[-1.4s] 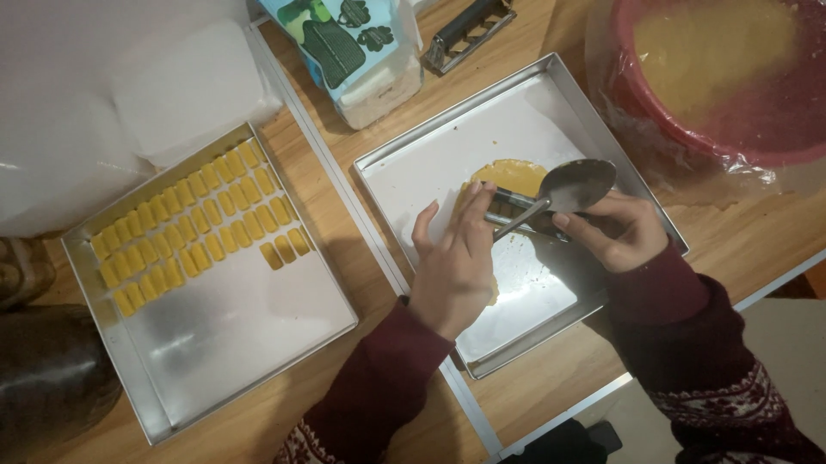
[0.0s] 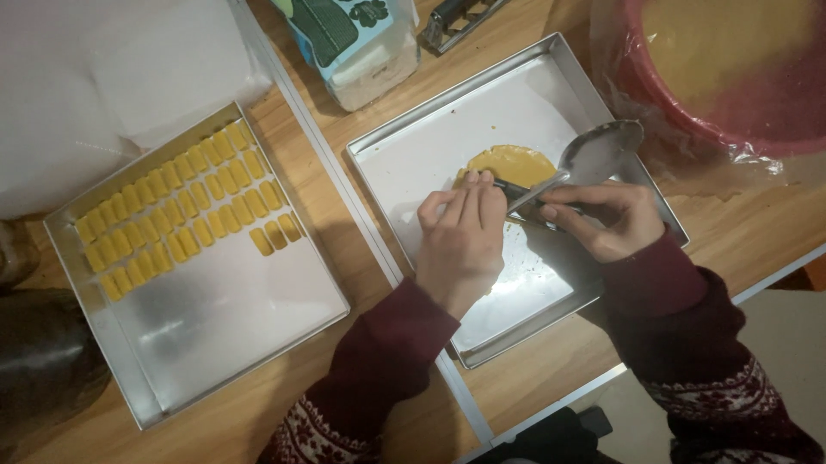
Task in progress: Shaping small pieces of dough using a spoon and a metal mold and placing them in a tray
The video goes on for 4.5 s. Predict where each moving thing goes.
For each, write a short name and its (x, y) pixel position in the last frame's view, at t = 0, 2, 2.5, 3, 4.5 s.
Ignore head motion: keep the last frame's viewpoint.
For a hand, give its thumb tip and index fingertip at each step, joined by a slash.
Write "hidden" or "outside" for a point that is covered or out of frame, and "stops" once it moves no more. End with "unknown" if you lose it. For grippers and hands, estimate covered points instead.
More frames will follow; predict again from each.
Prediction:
metal spoon: (552, 182) (301, 282) (299, 326) (319, 279) (368, 271)
metal dough mold with black handle: (532, 206) (535, 239) (535, 239) (535, 239) (507, 207)
left hand: (473, 209)/(500, 195) (382, 302)/(366, 298) (355, 331)/(373, 367) (375, 279)/(382, 311) (419, 297)/(430, 304)
right hand: (549, 208)/(540, 201) outside outside unknown

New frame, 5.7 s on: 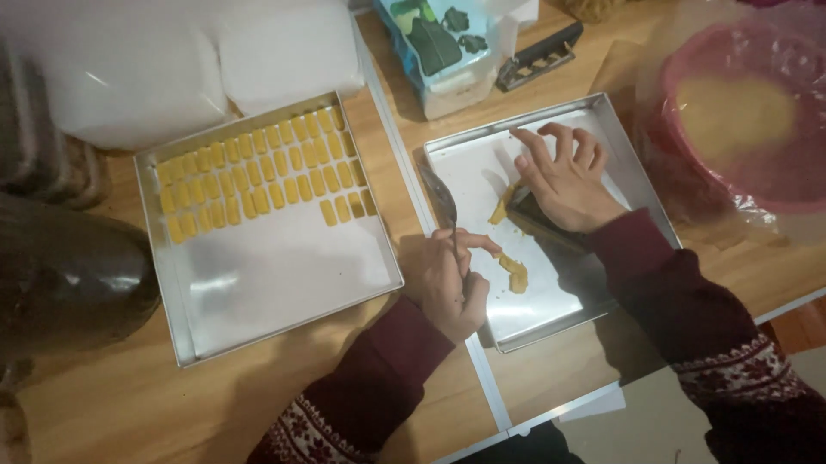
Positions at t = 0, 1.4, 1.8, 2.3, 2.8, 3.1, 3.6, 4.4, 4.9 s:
metal spoon: (453, 235) (455, 225) (501, 233) (666, 162) (682, 254) (655, 268) (616, 260) (606, 256) (600, 254)
left hand: (471, 274)/(477, 256) (468, 272)/(471, 275) (501, 286)/(512, 255) (505, 270)/(499, 249) (531, 270)/(508, 276) stops
right hand: (515, 156)/(513, 134) (590, 145)/(569, 117) (485, 277)/(470, 237) (660, 150)/(677, 134) (720, 229)/(641, 249) (725, 300)/(663, 253) (635, 252)/(610, 251) (626, 256)/(626, 251) (616, 261)/(620, 247)

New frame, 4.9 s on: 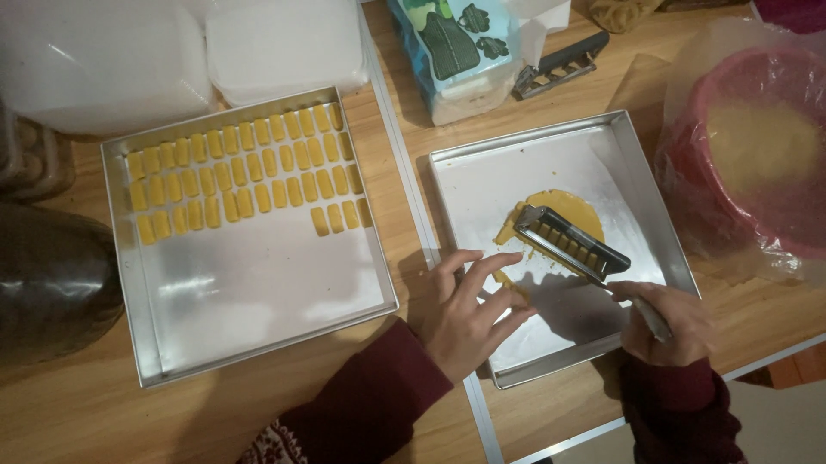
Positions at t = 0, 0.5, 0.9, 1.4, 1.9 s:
metal spoon: (616, 291) (612, 291) (606, 286) (603, 286) (595, 281)
right hand: (633, 301)/(639, 286) (639, 300)/(633, 285) (629, 296)/(609, 287) (628, 306)/(640, 296) (626, 295)/(601, 289)

